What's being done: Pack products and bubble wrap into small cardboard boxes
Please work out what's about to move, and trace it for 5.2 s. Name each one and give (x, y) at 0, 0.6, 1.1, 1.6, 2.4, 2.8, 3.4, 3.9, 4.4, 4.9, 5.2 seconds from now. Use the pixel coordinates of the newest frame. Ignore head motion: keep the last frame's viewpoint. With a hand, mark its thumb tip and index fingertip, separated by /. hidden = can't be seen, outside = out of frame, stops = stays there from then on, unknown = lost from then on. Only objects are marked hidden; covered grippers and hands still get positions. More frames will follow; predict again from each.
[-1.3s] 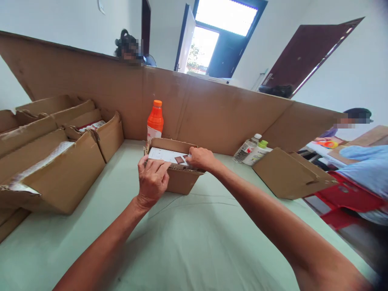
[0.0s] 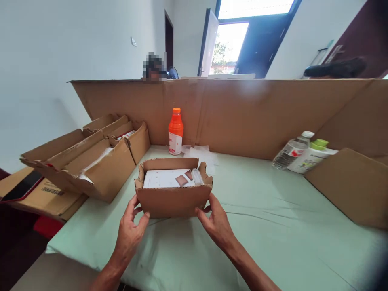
small cardboard box with white product: (173, 191) (166, 176) (159, 162) (151, 145) stops
small cardboard box with white product: (352, 186) (352, 186) (352, 186) (352, 186) (352, 186) (352, 186) (352, 186) (352, 186) outside outside (268, 270)
left hand: (147, 209)/(140, 193) (145, 188)/(143, 179) (148, 185)/(148, 175) (143, 181)/(140, 169) (145, 182)/(143, 171) (144, 183)/(146, 175) (161, 210)/(163, 202) (180, 231)/(184, 221) (179, 229)/(183, 221) (181, 232)/(182, 219) (199, 266)/(195, 230)
right hand: (199, 208)/(198, 190) (182, 222)/(177, 205) (163, 186)/(167, 174) (153, 164)/(159, 157) (158, 174)/(159, 165) (154, 199)/(154, 188) (161, 263)/(160, 242) (323, 199)/(319, 195) outside (372, 268)/(353, 261) outside

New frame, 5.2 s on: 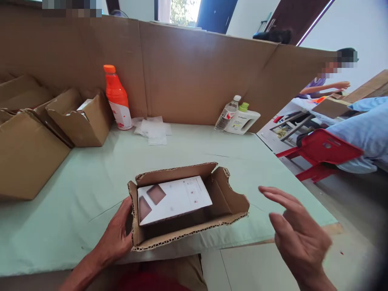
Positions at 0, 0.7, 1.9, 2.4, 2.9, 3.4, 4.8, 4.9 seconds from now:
small cardboard box with white product: (187, 206) (180, 187) hidden (149, 156) (141, 145) (141, 163) (141, 142) (141, 142)
long bubble wrap strip: hidden hidden (168, 136) (169, 129) (167, 106) (203, 174) (189, 165) (189, 165)
right hand: (269, 212)/(263, 194) (212, 197)/(208, 189) (176, 133)/(175, 132) (175, 134)/(172, 133) (177, 114)/(175, 100) (213, 192)/(205, 186) (207, 189)/(199, 180) (203, 186)/(198, 183)

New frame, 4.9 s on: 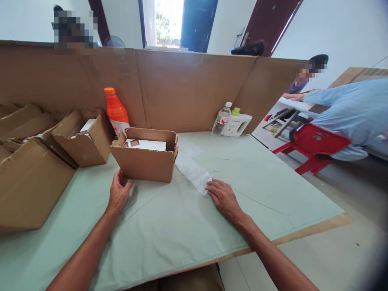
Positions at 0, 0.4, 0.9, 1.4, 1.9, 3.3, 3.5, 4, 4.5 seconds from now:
long bubble wrap strip: (193, 172) (195, 195) (200, 198) (200, 198) (200, 198) (204, 220) (202, 219) (199, 208) (198, 207)
small bubble wrap sheet: (192, 150) (192, 150) (192, 150) (190, 153) (200, 160) hidden hidden hidden hidden
left hand: (133, 179)/(125, 166) (131, 180)/(126, 170) (131, 181)/(126, 171) (131, 180)/(126, 171) (128, 182)/(120, 169) (208, 258)/(206, 240) (205, 254)/(205, 240) (197, 225)/(197, 229) (196, 239)/(194, 228)
right hand: (210, 192)/(204, 190) (209, 216)/(206, 215) (203, 174)/(198, 171) (194, 154)/(192, 155) (203, 153)/(199, 153) (195, 172)/(195, 166) (193, 171)/(192, 168) (200, 167)/(200, 163) (206, 206)/(200, 206)

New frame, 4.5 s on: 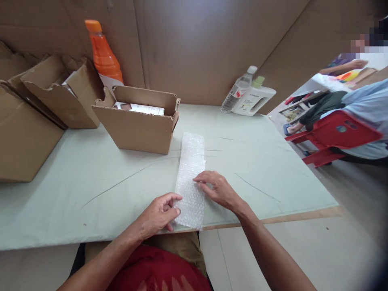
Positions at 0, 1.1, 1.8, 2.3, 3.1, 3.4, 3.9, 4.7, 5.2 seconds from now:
long bubble wrap strip: (190, 181) (193, 163) (191, 172) (189, 170) (188, 180) (189, 177) (187, 173) (176, 196) (174, 204)
left hand: (182, 210)/(183, 199) (187, 181)/(178, 166) (180, 199)/(191, 182) (182, 184)/(184, 170) (179, 194)/(184, 180) (177, 183)/(180, 174) (175, 190)/(169, 176) (175, 206)/(178, 191) (170, 217)/(179, 205)
right hand: (199, 181)/(192, 181) (199, 196)/(194, 191) (201, 196)/(198, 200) (204, 200)/(196, 193) (198, 195)/(190, 189) (196, 195)/(194, 185) (194, 186)/(189, 179) (182, 203)/(183, 183) (182, 205)/(180, 181)

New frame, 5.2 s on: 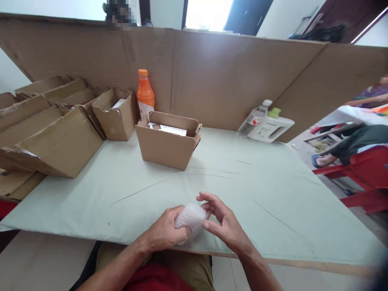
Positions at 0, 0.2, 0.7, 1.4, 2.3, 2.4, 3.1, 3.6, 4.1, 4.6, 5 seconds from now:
small cardboard box with white product: (169, 141) (169, 141) (169, 141) (166, 143) (149, 148) (146, 147) (160, 155) (142, 159) (93, 143) (90, 142) (88, 141)
long bubble wrap strip: (191, 220) (190, 218) (185, 213) (214, 156) (183, 136) (182, 137) (93, 118) stops
left hand: (187, 231)/(196, 222) (186, 230)/(190, 223) (174, 220)/(180, 203) (148, 149)/(158, 150) (148, 170)/(160, 167) (149, 169)/(159, 164) (142, 181)/(131, 161) (138, 197)/(118, 175) (105, 178)/(83, 163) (103, 176)/(86, 165) (109, 189)/(106, 176)
right hand: (200, 220)/(198, 198) (193, 220)/(193, 217) (191, 210)/(193, 210) (220, 156)/(220, 150) (184, 138)/(188, 137) (184, 136)/(185, 137) (183, 159)/(187, 146) (169, 157)/(172, 146) (122, 149)/(124, 134) (122, 164)/(119, 148) (121, 186)/(120, 174)

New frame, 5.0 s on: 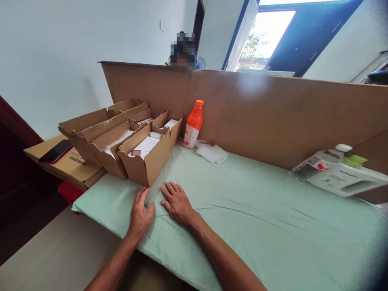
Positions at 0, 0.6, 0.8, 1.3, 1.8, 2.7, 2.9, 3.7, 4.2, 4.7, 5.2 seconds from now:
long bubble wrap strip: (156, 135) (156, 135) (156, 135) (156, 135) (156, 135) (156, 135) (156, 135) (156, 128) (207, 146) (192, 144) (192, 144)
rolled bubble wrap piece: hidden hidden hidden hidden hidden hidden hidden hidden hidden (164, 126) (199, 122)
left hand: (150, 202)/(150, 188) (151, 205)/(155, 196) (151, 205)/(154, 196) (149, 204)/(153, 195) (149, 205)/(154, 197) (173, 193)/(179, 189) (176, 190)/(181, 189) (179, 191)/(182, 190) (179, 188)/(185, 186) (184, 179)/(189, 178) (183, 178)/(189, 177)
right hand: (160, 202)/(160, 189) (161, 226)/(163, 206) (182, 208)/(186, 195) (180, 213)/(183, 198) (182, 216)/(183, 201) (169, 273)/(158, 250) (171, 221)/(161, 212) (165, 124)/(166, 127) (216, 135)/(217, 138) (164, 129)/(161, 130) (207, 119)/(208, 123)

